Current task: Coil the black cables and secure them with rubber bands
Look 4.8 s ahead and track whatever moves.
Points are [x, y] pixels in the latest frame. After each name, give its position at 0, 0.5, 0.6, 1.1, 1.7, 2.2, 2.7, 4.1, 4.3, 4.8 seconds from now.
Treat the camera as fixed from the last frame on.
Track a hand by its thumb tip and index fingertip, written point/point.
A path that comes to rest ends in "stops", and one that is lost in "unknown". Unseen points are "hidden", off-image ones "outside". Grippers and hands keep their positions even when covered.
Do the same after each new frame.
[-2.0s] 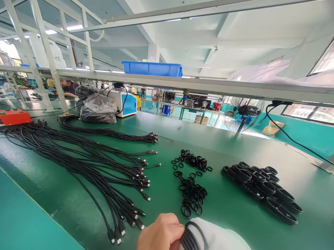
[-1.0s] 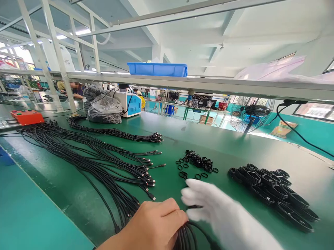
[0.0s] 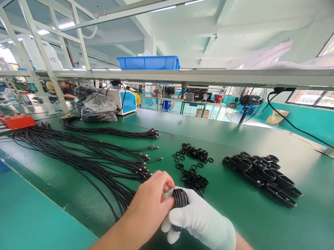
black USB cable: [180, 201] [174, 205] [174, 204] [174, 203] [179, 200] [172, 208] [179, 202] [209, 177] [205, 178] [201, 180]
left hand: [168, 196]/[174, 193] [161, 196]/[177, 194] [160, 195]/[176, 196] [166, 191]/[177, 191] [174, 219]/[181, 204] [163, 202]/[172, 200] [169, 200]/[177, 191] [178, 189]/[185, 195] [176, 193]/[184, 196] [180, 180]/[178, 185]
right hand: [169, 224]/[162, 217] [164, 234]/[167, 218] [163, 235]/[167, 217] [164, 217]/[156, 211] [171, 200]/[166, 198] [165, 233]/[165, 224] [170, 226]/[166, 219] [200, 166]/[200, 168] [197, 168]/[197, 169] [189, 177]/[191, 173]

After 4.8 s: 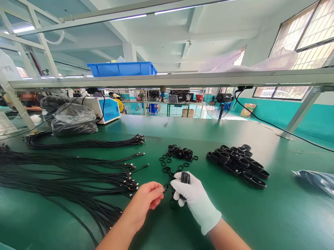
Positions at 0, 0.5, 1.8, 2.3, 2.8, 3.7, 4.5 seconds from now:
black USB cable: [185, 183] [172, 191] [167, 200] [172, 208] [173, 205] [160, 202] [160, 199]
black rubber band: [165, 188] [164, 199] [162, 201] [166, 223] [167, 203] hidden hidden
left hand: [165, 188]/[163, 193] [162, 196]/[159, 207] [158, 208]/[160, 210] unknown
right hand: [173, 182]/[175, 178] [172, 201]/[172, 194] [162, 212]/[161, 200] [168, 237]/[163, 207] [171, 228]/[166, 201] [153, 219]/[152, 190] [157, 222]/[154, 197]

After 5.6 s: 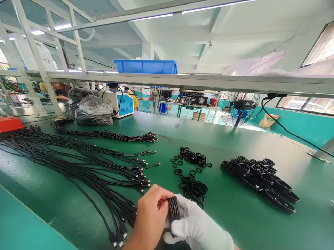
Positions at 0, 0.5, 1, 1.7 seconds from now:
black USB cable: [174, 212] [172, 205] [170, 203] [172, 197]
left hand: [161, 201]/[172, 200] [161, 193]/[171, 193] [161, 194]/[171, 193] [170, 196]/[171, 184]
right hand: [172, 239]/[162, 205] [169, 230]/[162, 200] [172, 217]/[164, 200] [175, 206]/[164, 198]

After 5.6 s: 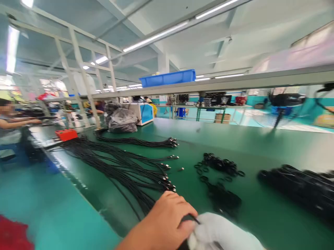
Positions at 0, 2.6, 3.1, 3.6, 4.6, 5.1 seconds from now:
black USB cable: [189, 224] [221, 210] [225, 200] [227, 205] [222, 207] [213, 212]
left hand: [192, 219]/[199, 220] [207, 181]/[203, 191] [201, 217]/[202, 227] [191, 196]/[196, 204] unknown
right hand: [192, 233]/[188, 243] [226, 226]/[198, 210] [225, 193]/[207, 183] [242, 206]/[216, 189] [226, 197]/[209, 188] [207, 199]/[198, 199]

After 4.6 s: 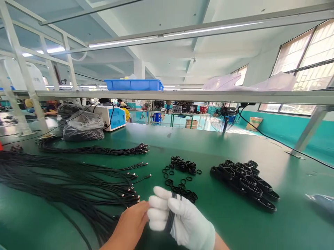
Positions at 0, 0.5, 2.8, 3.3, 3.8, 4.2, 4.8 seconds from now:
black USB cable: [171, 214] [168, 220] hidden outside [163, 242] [160, 224] [163, 224]
right hand: [174, 203]/[163, 196] [161, 208]/[156, 209] unknown

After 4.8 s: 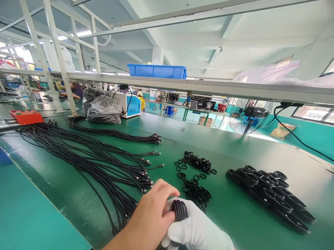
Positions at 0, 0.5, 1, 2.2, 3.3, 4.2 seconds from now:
black USB cable: [180, 211] [176, 216] [177, 212] [215, 189] [189, 198] [182, 204]
left hand: [168, 209]/[179, 203] [161, 206]/[177, 208] [167, 203]/[179, 201] [175, 185]/[178, 191] [170, 203]/[170, 210] [174, 209]/[175, 212]
right hand: [165, 243]/[165, 233] [164, 245]/[168, 227] [165, 229]/[162, 222] [208, 174]/[206, 178] [185, 207]/[188, 198] [176, 213]/[176, 199]

